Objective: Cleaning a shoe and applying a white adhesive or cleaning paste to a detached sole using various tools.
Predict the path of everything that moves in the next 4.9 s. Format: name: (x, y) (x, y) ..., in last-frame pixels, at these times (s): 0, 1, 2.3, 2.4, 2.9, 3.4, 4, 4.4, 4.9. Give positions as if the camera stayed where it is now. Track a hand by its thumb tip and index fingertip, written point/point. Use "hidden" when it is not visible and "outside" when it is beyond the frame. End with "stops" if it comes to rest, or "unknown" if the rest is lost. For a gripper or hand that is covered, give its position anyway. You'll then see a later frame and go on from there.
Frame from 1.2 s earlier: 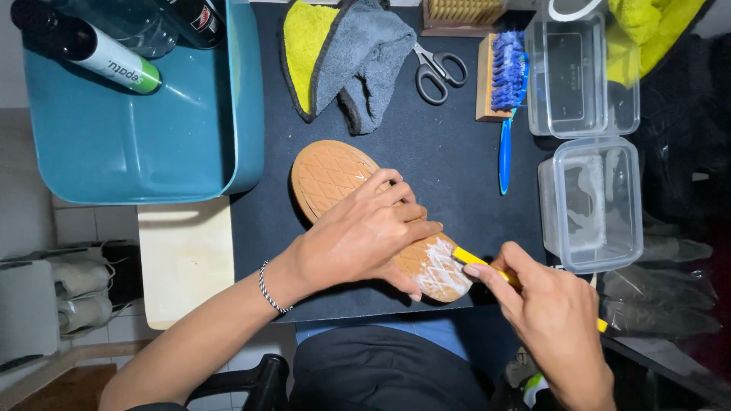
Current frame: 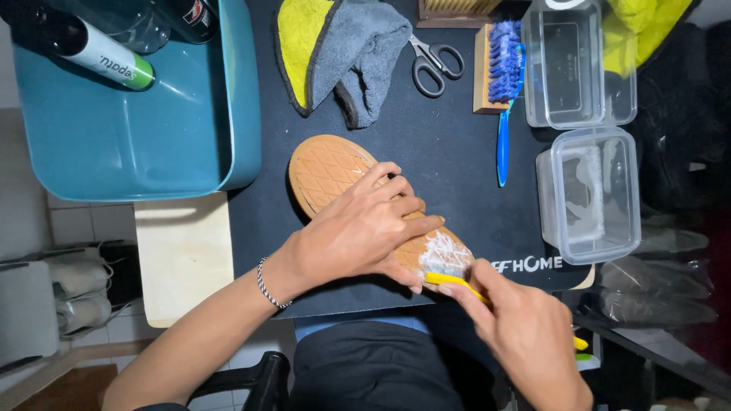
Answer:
shoe with tan rubber sole: (379, 213) (384, 214) (379, 196) (380, 195) (379, 194) (380, 196) (380, 197) (382, 200) (382, 203)
yellow toothbrush: (503, 305) (524, 298) (525, 296) (521, 288) (513, 278) (488, 276) (520, 272) (524, 290) (527, 281)
left hand: (427, 293)/(435, 221) (428, 294)/(441, 218) (438, 260)/(440, 179) (437, 259)/(440, 179) (434, 259)/(440, 178) (420, 254)/(444, 179) (441, 264)/(437, 183) (433, 273)/(438, 199) (429, 285)/(442, 209)
right hand: (449, 291)/(482, 296) (472, 280)/(519, 300) (479, 271)/(503, 285) (478, 263)/(502, 278) (471, 254)/(489, 265) (437, 260)/(463, 269) (507, 248)/(506, 262) (480, 264)/(496, 280) (481, 264)/(499, 277)

